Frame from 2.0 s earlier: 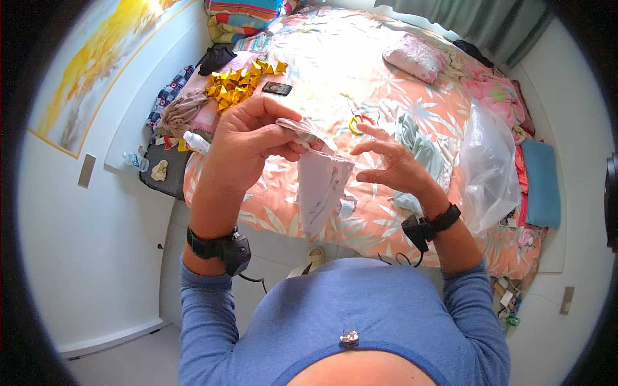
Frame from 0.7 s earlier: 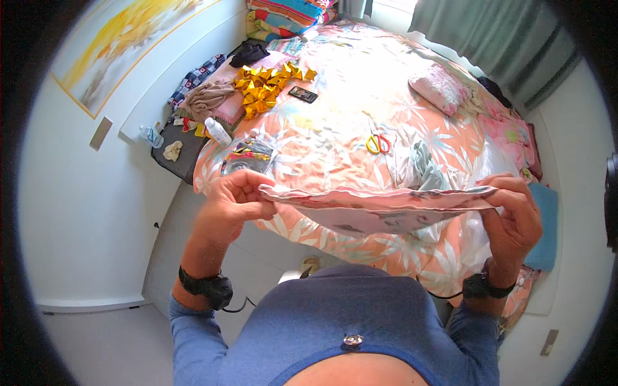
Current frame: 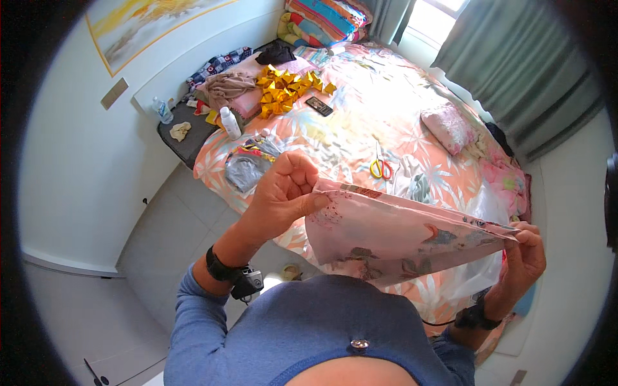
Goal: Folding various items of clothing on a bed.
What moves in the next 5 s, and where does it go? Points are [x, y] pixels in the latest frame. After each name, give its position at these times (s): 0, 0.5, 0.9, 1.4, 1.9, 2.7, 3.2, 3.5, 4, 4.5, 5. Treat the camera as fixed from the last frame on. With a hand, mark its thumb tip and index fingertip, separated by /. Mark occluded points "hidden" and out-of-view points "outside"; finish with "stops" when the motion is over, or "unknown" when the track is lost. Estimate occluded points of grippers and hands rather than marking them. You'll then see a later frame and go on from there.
pink floral garment: [391, 234] [402, 226] [407, 239] [394, 238] [403, 204] [359, 138] [359, 166] [333, 212] [324, 242] [331, 216] [327, 218]
left hand: [322, 198]/[316, 175] [325, 204]/[320, 191] [329, 212]/[332, 203] [312, 203]/[298, 191] [263, 127]/[266, 99] [302, 55]/[302, 53] [276, 172]/[276, 169] [284, 255]/[286, 253] [280, 298]/[282, 297] [298, 197]/[298, 195] [299, 182]/[297, 180]
right hand: [507, 236]/[516, 239] [508, 234]/[517, 236] [510, 237]/[520, 238] [499, 248]/[510, 247] [517, 214]/[529, 209] [439, 113]/[443, 103] [423, 226]/[426, 224] [372, 275]/[373, 272] [363, 309]/[366, 310] [372, 203]/[373, 206] [368, 189]/[368, 192]

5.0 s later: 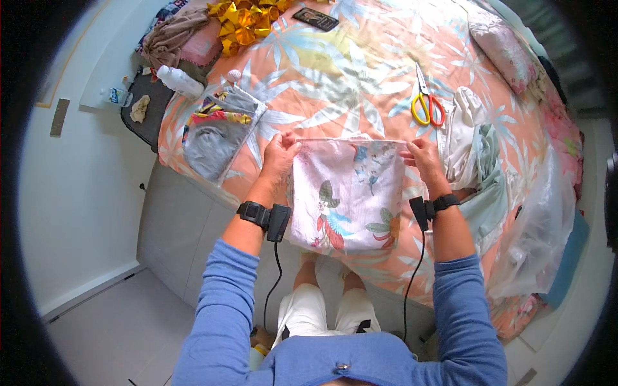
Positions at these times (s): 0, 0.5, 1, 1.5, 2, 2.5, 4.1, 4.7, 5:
pink floral garment: [347, 195] [347, 195] [346, 199] [352, 293] [349, 188] stops
left hand: [296, 143]/[293, 139] [306, 238]/[303, 232] [299, 244]/[299, 236] [266, 296]/[270, 291] [279, 162]/[280, 156] [306, 214]/[296, 209] [312, 176]/[311, 178] [293, 168]/[288, 167] [300, 166]/[290, 153]
right hand: [408, 143]/[409, 147] [392, 236]/[390, 239] [393, 240]/[394, 234] [450, 277]/[439, 276] [433, 170]/[430, 165] [390, 223]/[386, 221] [389, 223]/[390, 224] stops

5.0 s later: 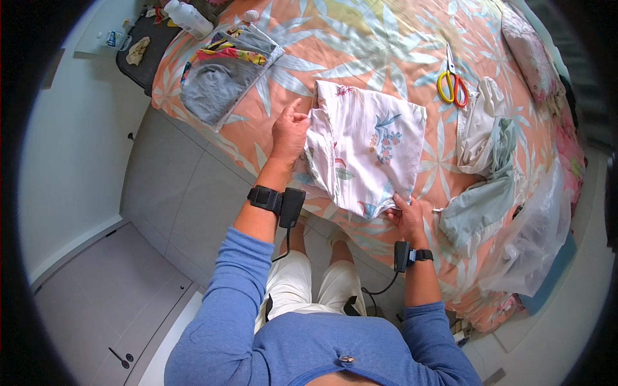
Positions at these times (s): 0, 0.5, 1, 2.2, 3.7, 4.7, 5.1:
pink floral garment: [367, 148] [366, 147] [368, 148] [368, 149] [359, 138] [355, 133] [360, 133]
left hand: [312, 119]/[302, 104] [316, 158]/[313, 155] [330, 156]/[325, 152] [318, 174]/[314, 169] [320, 183]/[329, 174] [346, 177]/[344, 168] [354, 171]/[346, 161]
right hand: [396, 195]/[396, 195] [396, 195]/[396, 195] [396, 195]/[395, 194] [398, 194]/[397, 195] [349, 151]/[354, 131] [355, 155]/[358, 134] [357, 152]/[357, 134]

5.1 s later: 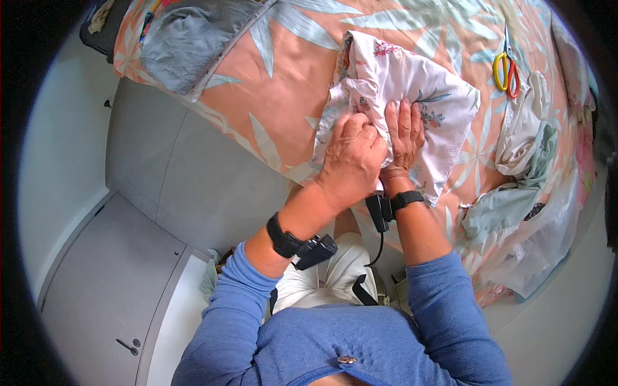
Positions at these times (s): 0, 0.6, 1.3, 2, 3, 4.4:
left hand: [385, 158]/[378, 145] [342, 178]/[360, 167] [315, 170]/[331, 127] [289, 140]/[285, 133] [401, 183]/[404, 174] [344, 94]/[338, 91]

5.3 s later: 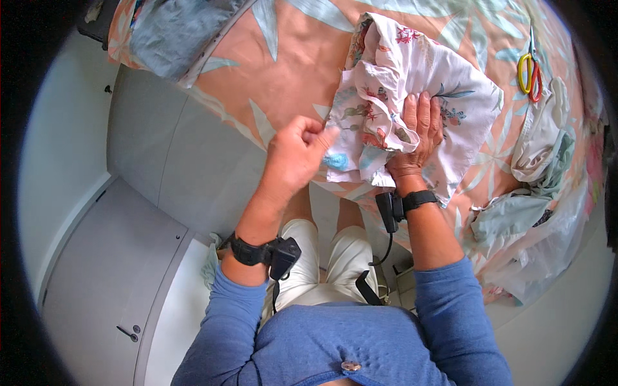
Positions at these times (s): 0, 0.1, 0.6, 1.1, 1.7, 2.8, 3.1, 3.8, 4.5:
pink floral garment: [415, 104] [415, 104] [414, 104] [419, 103] [421, 105] [418, 108] [416, 107] [415, 108] [413, 119]
left hand: [329, 131]/[321, 135] [338, 142]/[331, 142] [412, 171]/[411, 158] [351, 97]/[350, 72] [356, 70]/[365, 62] [343, 150]/[338, 133] [326, 155]/[330, 139] [310, 147]/[312, 142] [329, 164]/[330, 156]

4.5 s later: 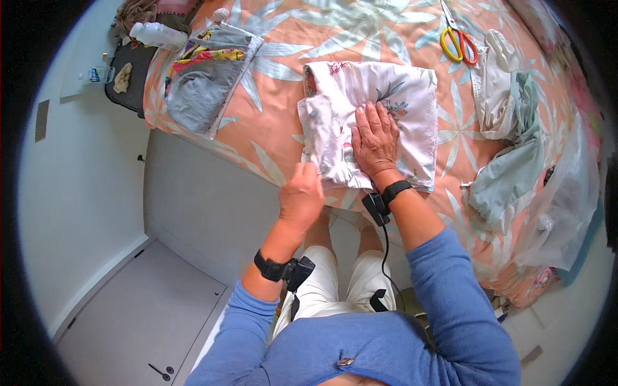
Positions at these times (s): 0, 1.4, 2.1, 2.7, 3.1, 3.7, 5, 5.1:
pink floral garment: [371, 125] [367, 129] [368, 142] [374, 155] [372, 151] [363, 147] [195, 75] [192, 74]
left hand: [317, 178]/[316, 171] [307, 166]/[294, 162] [322, 184]/[320, 178] [309, 151]/[311, 146] [318, 140]/[314, 128] [358, 165]/[353, 135] [160, 126]/[159, 120] [155, 124]/[155, 119]
right hand: [356, 129]/[361, 111] [396, 140]/[416, 121] [419, 192]/[414, 186] [443, 153]/[435, 151] [443, 143]/[436, 140] [398, 155]/[410, 129] [253, 18]/[258, 9] [243, 14]/[249, 4]

